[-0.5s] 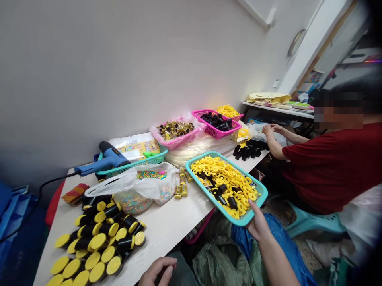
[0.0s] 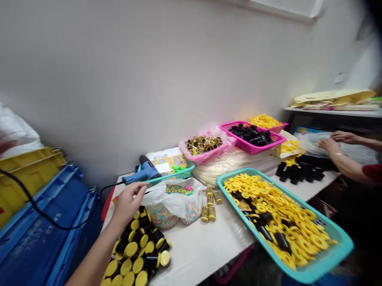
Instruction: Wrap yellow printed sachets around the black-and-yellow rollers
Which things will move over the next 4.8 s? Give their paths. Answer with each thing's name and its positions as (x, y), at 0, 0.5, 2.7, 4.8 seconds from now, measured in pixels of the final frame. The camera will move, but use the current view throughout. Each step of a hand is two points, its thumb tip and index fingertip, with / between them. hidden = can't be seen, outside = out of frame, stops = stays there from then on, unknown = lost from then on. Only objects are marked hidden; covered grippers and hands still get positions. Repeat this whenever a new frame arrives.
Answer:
blue heat gun: (147, 171) (148, 168) (103, 196) outside
teal mesh basket: (167, 171) (167, 171) (164, 209) (134, 259)
stack of yellow printed cards: (167, 161) (167, 161) (155, 203) (154, 176)
bunch of green plastic pieces: (178, 168) (178, 168) (188, 203) (161, 223)
left hand: (146, 188)/(149, 187) (143, 172)/(142, 170) (115, 212)/(113, 204) outside

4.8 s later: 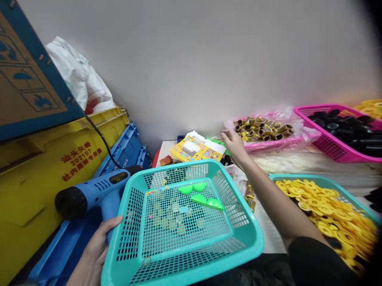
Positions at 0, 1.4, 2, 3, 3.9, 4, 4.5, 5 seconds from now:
blue heat gun: (100, 193) (119, 204) (124, 204) hidden (128, 202) stops
teal mesh basket: (182, 218) (201, 254) (203, 258) hidden (204, 261) (204, 262) (205, 262) (198, 259)
bunch of green plastic pieces: (200, 195) (214, 144) stops
left hand: (128, 224)/(132, 214) (144, 242)/(149, 223) (144, 243)/(150, 218) unknown
right hand: (219, 137)/(218, 135) (186, 208)/(184, 209) (187, 205)/(187, 205) (178, 205)/(179, 206) (184, 207)/(188, 209) (182, 209)/(187, 211) (180, 210)/(182, 211) (185, 207)/(189, 210)

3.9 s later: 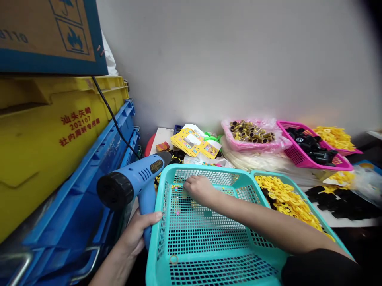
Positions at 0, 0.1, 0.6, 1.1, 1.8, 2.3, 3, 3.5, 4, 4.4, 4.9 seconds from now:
blue heat gun: (137, 177) (136, 177) (139, 177) (137, 178) (140, 176) (139, 176) (140, 178) (138, 176) (140, 176) (137, 176) (128, 176)
teal mesh basket: (212, 226) (212, 227) (213, 227) (208, 225) (208, 224) (208, 225) (208, 218) (208, 214) (210, 223) (209, 219) (210, 210)
left hand: (162, 215)/(162, 194) (162, 215)/(163, 194) (164, 214)/(166, 196) (162, 213)/(163, 195) (163, 213)/(166, 195) (163, 213)/(164, 192) (165, 213)/(164, 197) (164, 207)/(164, 194) (164, 212)/(166, 193) (163, 210)/(163, 194) (161, 207)/(161, 195)
right hand: (186, 188)/(188, 190) (184, 190)/(187, 192) (182, 190)/(182, 191) (186, 189)/(188, 191) (178, 192)/(179, 195) (184, 191)/(183, 192) (180, 193)/(184, 195) (251, 113)/(250, 110) (179, 195)/(180, 196) (224, 138)/(220, 138) (259, 181)/(251, 172)

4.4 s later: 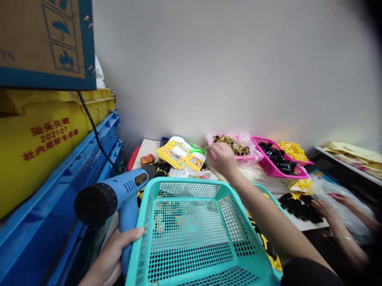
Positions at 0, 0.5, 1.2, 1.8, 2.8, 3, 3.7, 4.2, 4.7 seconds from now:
blue heat gun: (119, 191) (109, 192) (122, 197) (127, 198) (113, 197) (111, 198) (99, 197) (106, 198) (103, 198)
teal mesh basket: (194, 234) (196, 224) (242, 200) (241, 198) (201, 220) (197, 220) (191, 217) (194, 224) (188, 223)
left hand: (147, 228)/(147, 210) (144, 225)/(145, 211) (158, 225)/(148, 213) (160, 223)/(151, 215) (153, 227)/(154, 206) (150, 228)/(152, 207) (141, 225)/(139, 201) (147, 227)/(147, 207) (143, 230)/(137, 208)
right hand: (208, 151)/(205, 151) (240, 191)/(233, 183) (275, 183)/(270, 179) (273, 180)/(268, 175) (175, 268)/(174, 267) (173, 264)/(174, 264) (212, 172)/(211, 172) (158, 251)/(162, 244) (228, 145)/(232, 138)

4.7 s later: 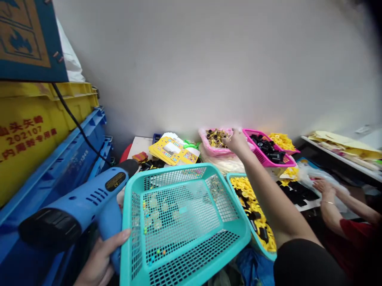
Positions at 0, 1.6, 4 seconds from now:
blue heat gun: (90, 203) (79, 207) (144, 205)
teal mesh basket: (182, 221) (223, 158) hidden
left hand: (134, 232)/(129, 209) (121, 228)/(117, 223) (188, 165)/(181, 153)
right hand: (220, 140)/(224, 133) (237, 127)/(234, 125) unknown

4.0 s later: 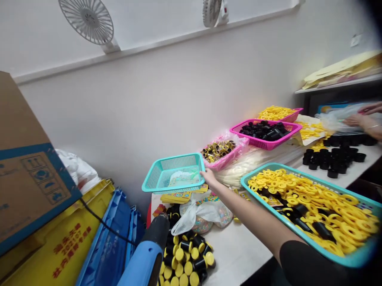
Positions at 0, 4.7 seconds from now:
blue heat gun: (145, 258) (172, 182)
left hand: (169, 203)/(167, 195) outside

